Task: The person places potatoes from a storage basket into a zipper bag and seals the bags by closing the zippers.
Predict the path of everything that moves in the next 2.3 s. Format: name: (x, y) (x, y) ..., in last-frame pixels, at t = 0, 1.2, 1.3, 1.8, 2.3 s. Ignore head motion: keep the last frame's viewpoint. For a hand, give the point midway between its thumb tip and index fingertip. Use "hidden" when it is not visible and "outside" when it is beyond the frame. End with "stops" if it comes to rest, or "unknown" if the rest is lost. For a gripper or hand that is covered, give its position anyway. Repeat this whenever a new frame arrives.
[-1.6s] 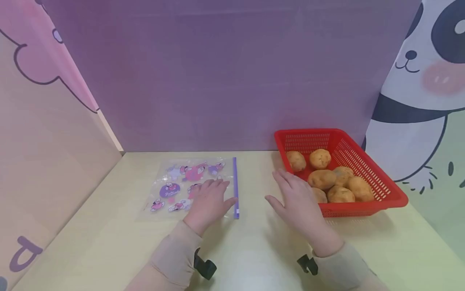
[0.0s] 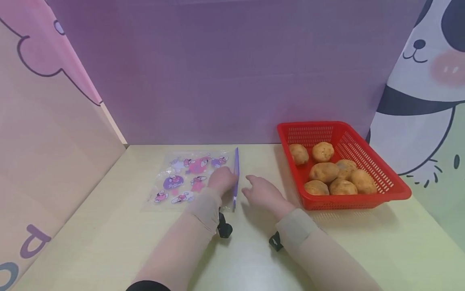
clear zipper bag with cartoon print: (194, 179) (201, 173) (201, 172) (207, 167) (206, 173)
left hand: (227, 175) (229, 174) (228, 173) (217, 168) (220, 166)
right hand: (239, 181) (231, 169) (232, 167) (240, 167) (235, 172)

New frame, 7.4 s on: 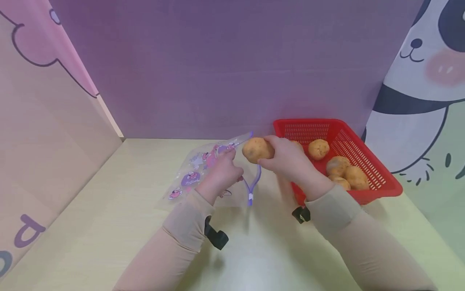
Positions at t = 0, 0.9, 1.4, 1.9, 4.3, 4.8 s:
clear zipper bag with cartoon print: hidden (217, 172) (218, 174) (222, 164) (220, 168) hidden
oblong golden potato: (356, 178) (356, 178) (356, 178) (356, 178) (354, 165) hidden

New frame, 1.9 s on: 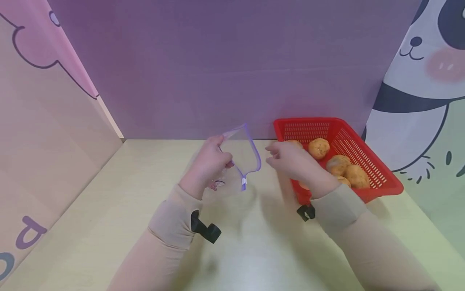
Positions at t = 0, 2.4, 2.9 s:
oblong golden potato: (356, 176) (355, 164) hidden
right hand: (259, 155) (339, 160) unknown

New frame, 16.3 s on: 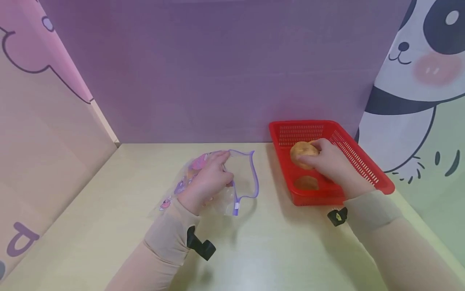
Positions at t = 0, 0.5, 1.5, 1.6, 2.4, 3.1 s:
round golden potato: (304, 154) (267, 163) (232, 189) (231, 190) (220, 201) (218, 202)
right hand: (294, 154) (258, 160) (221, 189) (218, 190) (215, 184) unknown

